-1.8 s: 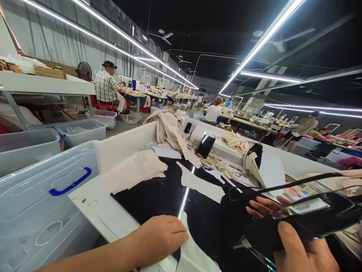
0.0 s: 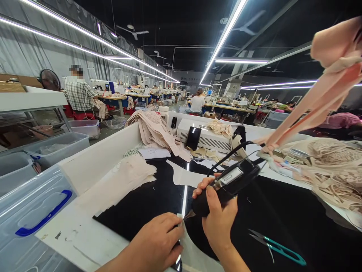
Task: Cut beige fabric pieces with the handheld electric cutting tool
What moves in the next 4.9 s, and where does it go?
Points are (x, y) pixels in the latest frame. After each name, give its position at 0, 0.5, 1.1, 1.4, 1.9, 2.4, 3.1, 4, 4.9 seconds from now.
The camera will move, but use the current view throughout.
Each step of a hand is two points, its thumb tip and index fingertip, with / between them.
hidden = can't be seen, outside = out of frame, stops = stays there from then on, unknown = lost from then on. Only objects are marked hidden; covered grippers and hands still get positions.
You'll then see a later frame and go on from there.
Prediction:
black handheld electric cutter: (229, 184) (229, 184) (230, 183) (230, 183) (231, 182) (227, 183) (236, 190) stops
left hand: (181, 245)/(187, 233) (182, 230)/(187, 230) (180, 229)/(184, 230) stops
right hand: (207, 184)/(214, 178) (205, 183)/(213, 180) (205, 183)/(213, 180) (205, 184)/(214, 180) (206, 183)/(214, 179) (204, 183)/(211, 180) (210, 187)/(216, 183) stops

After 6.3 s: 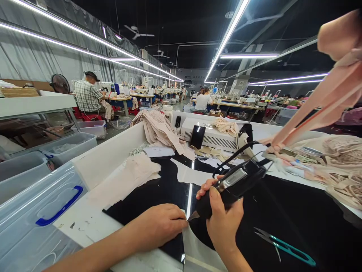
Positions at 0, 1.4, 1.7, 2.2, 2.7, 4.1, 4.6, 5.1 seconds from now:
black handheld electric cutter: (234, 184) (326, 209) stops
beige fabric piece: (197, 253) outside outside (187, 233) (185, 233) (176, 228) (173, 233) (172, 229)
left hand: (184, 229)/(190, 230) outside (189, 248)/(194, 254) (157, 198)/(163, 199) (170, 259)/(168, 199) (167, 200)/(165, 198) (166, 203)/(164, 194) (169, 199)/(164, 190)
right hand: (210, 184)/(217, 182) (226, 271)/(208, 256) (212, 253)/(210, 252) (194, 220)/(198, 227) (199, 221)/(199, 227) (178, 210)/(175, 197) (162, 214)/(172, 220) (162, 221)/(169, 224)

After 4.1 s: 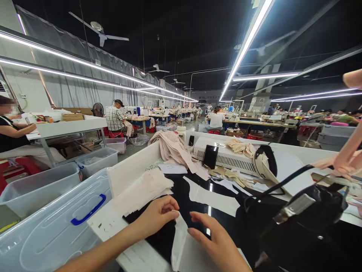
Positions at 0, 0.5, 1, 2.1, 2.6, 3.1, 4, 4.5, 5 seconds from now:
beige fabric piece: (188, 248) (184, 251) (183, 247) (185, 246) (182, 243) (183, 241) (209, 196) (211, 201) (208, 199)
left hand: (179, 215)/(177, 213) (178, 217)/(177, 209) (180, 213)/(176, 205) unknown
right hand: (190, 228)/(188, 215) (174, 228)/(184, 238) (174, 236)/(181, 242) (177, 222)/(177, 233) (176, 229)/(173, 228) (183, 229)/(179, 228) (221, 192)/(221, 194) (218, 191)/(220, 190) (216, 198)/(211, 199)

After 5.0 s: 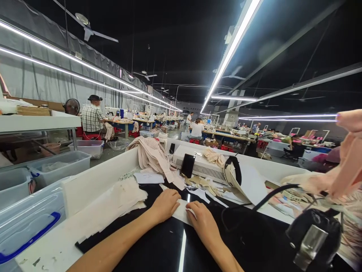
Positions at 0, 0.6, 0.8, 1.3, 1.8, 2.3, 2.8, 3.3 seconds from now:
beige fabric piece: (183, 211) (192, 212) (191, 212) (190, 210) (189, 210) (183, 209) stops
left hand: (178, 204)/(182, 200) (180, 207)/(181, 197) (180, 207)/(181, 197) (178, 204)/(177, 193) (177, 202)/(174, 192) (171, 195)/(169, 189) (170, 191)/(168, 186) (173, 197)/(177, 194)
right hand: (190, 210)/(186, 210) (203, 212)/(206, 210) (202, 212)/(204, 212) (201, 206)/(204, 205) (201, 206)/(204, 204) (200, 206)/(202, 206) (199, 204)/(201, 206) (203, 203)/(201, 198)

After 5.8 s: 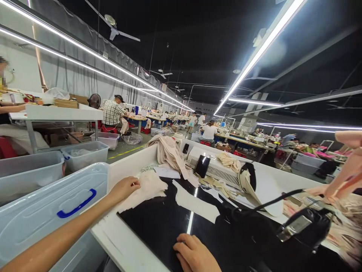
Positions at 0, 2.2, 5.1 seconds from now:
beige fabric piece: (144, 189) (140, 185) outside
left hand: (140, 186)/(138, 189) (147, 167)/(142, 174) outside
right hand: (182, 251)/(173, 250) (171, 226)/(171, 212) outside/(307, 258)

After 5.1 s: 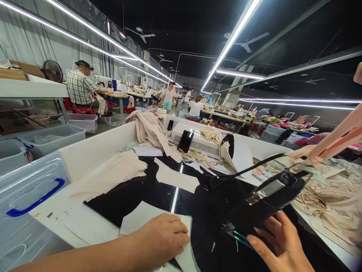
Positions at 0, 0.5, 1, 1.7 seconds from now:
black handheld electric cutter: (270, 198) (240, 185) (233, 184) (231, 185)
left hand: (184, 246)/(189, 245) (190, 239)/(191, 236) (191, 241)/(191, 237) (187, 242)/(190, 235)
right hand: (250, 229)/(268, 209) (222, 184)/(232, 181) (220, 183)/(228, 176) (216, 187)/(225, 177)

